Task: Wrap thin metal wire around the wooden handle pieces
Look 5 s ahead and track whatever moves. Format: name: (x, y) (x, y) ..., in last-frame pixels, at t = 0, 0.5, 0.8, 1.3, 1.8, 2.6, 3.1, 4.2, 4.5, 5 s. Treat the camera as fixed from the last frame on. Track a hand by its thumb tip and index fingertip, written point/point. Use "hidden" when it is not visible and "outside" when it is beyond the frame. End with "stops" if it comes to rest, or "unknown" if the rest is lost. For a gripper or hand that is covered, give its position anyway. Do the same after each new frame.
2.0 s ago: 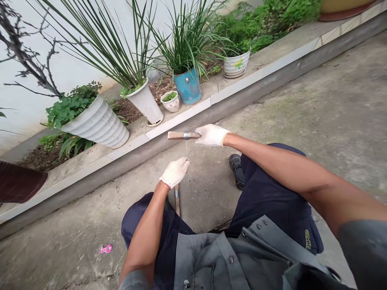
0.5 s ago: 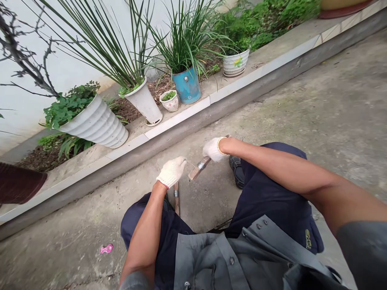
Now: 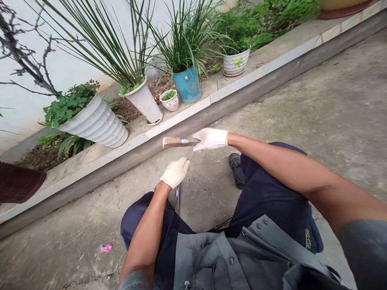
wooden brush with metal band: (189, 142) (206, 157) (200, 163) (194, 135) (203, 163) (205, 156) (197, 155) (190, 139) (198, 139) (201, 159)
thin metal wire: (186, 152) (187, 151) (188, 150) (190, 149) (192, 163) hidden hidden (184, 149) (189, 152) (189, 150)
right hand: (196, 150)/(198, 148) (215, 156)/(212, 155) (209, 165)/(208, 162) (201, 138)/(201, 136) (214, 164)/(213, 162) (215, 155)/(212, 154) (207, 160)/(208, 156) (197, 148)/(199, 146) (208, 141)/(206, 139) (214, 163)/(213, 160)

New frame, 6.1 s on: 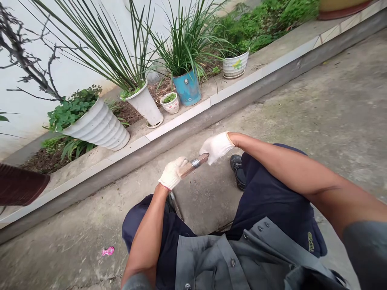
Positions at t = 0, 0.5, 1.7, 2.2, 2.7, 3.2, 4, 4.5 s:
wooden brush with metal band: (200, 160) (192, 139) (187, 132) (196, 167) (191, 141) (201, 172) (204, 150) (196, 157)
wooden handle piece with metal band: (174, 202) (176, 204) (169, 196) (163, 189) (166, 191) (168, 192) stops
thin metal wire: (188, 152) (188, 152) (183, 144) (186, 161) (187, 150) (194, 166) hidden hidden
left hand: (187, 164)/(189, 165) (190, 165)/(191, 170) (188, 155)/(189, 160) (181, 155)/(180, 161) (190, 159)/(193, 164) stops
right hand: (211, 164)/(210, 161) (201, 144)/(201, 142) (191, 135)/(193, 133) (203, 165)/(204, 163) (197, 142)/(199, 142) (209, 168)/(210, 165) (210, 151)/(210, 149) (200, 164)/(205, 160)

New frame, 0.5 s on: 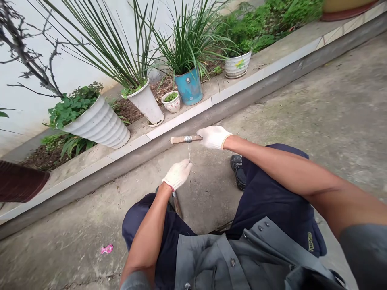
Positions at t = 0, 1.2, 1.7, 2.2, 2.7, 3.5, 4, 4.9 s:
wooden brush with metal band: (193, 138) (188, 131) (196, 166) (192, 140) (201, 171) (205, 150) (197, 156) (202, 172)
wooden handle piece with metal band: (176, 202) (170, 194) (164, 187) (166, 189) (168, 191) (167, 192) stops
thin metal wire: (189, 151) (184, 143) (187, 160) (188, 149) (195, 165) hidden hidden (194, 165)
left hand: (191, 164)/(192, 169) (190, 154)/(190, 159) (182, 154)/(181, 160) (191, 158)/(194, 163) (190, 160)/(191, 164) stops
right hand: (202, 143)/(202, 141) (193, 134)/(194, 132) (204, 164)/(204, 162) (198, 141)/(201, 141) (210, 168)/(210, 165) (211, 150)/(211, 148) (201, 163)/(206, 159) (211, 170)/(211, 167)

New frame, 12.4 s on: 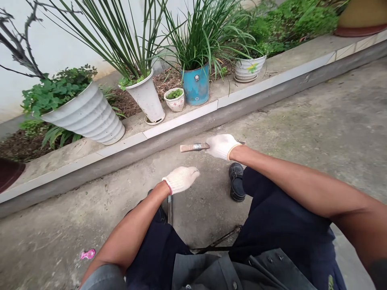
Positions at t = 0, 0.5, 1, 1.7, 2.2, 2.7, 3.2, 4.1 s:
wooden brush with metal band: (203, 146) (208, 179) (198, 151) (208, 174) (202, 139) (210, 180) (201, 142) (201, 157)
thin metal wire: (198, 160) (198, 176) (192, 161) (199, 173) (196, 154) (200, 175) (195, 156) (198, 165)
left hand: (198, 173)/(196, 179) (192, 173)/(189, 175) (196, 171)/(193, 179) (194, 172)/(193, 172) (197, 170)/(194, 174) (194, 171)/(192, 172) (198, 171)/(195, 175) (199, 172)/(196, 176)
right hand: (206, 151)/(210, 150) (219, 181)/(218, 176) (202, 158)/(207, 156) (218, 178)/(219, 174) (205, 147)/(209, 146) (223, 180)/(221, 178) (203, 150)/(208, 150) (207, 166)/(211, 164)

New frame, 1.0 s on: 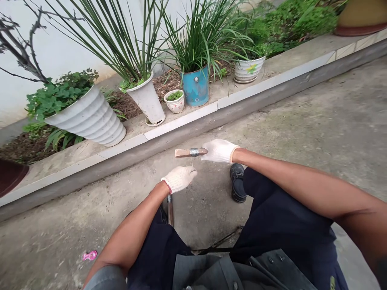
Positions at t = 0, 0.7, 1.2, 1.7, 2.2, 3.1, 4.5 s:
wooden brush with metal band: (198, 151) (208, 174) (202, 140) (210, 180) (201, 143) (201, 158) (213, 160)
thin metal wire: (192, 162) (199, 174) (196, 155) (200, 175) (195, 157) (198, 166) hidden
right hand: (202, 159)/(207, 157) (218, 179)/(219, 175) (204, 148)/(209, 147) (223, 181)/(221, 178) (202, 151)/(207, 150) (206, 166)/(211, 164) (223, 162)/(219, 160)

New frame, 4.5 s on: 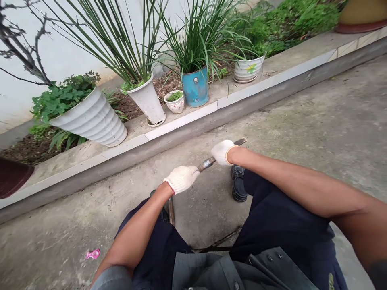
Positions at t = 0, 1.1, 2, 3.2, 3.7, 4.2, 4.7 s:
wooden brush with metal band: (212, 160) (209, 149) (204, 138) (206, 144) (207, 179) (203, 139) (207, 179)
thin metal wire: hidden (200, 160) (196, 151) (200, 157) (198, 173) (201, 155) (199, 174)
left hand: (199, 173)/(196, 177) (197, 169)/(196, 173) (195, 166)/(193, 172) (200, 170)/(198, 176) (194, 167)/(191, 171) (201, 172)/(199, 179) (195, 169)/(195, 173)
right hand: (221, 161)/(218, 159) (218, 151)/(216, 148) (208, 147)/(211, 146) (212, 150)/(213, 148) (220, 179)/(218, 177) (209, 146)/(211, 145) (220, 178)/(217, 178)

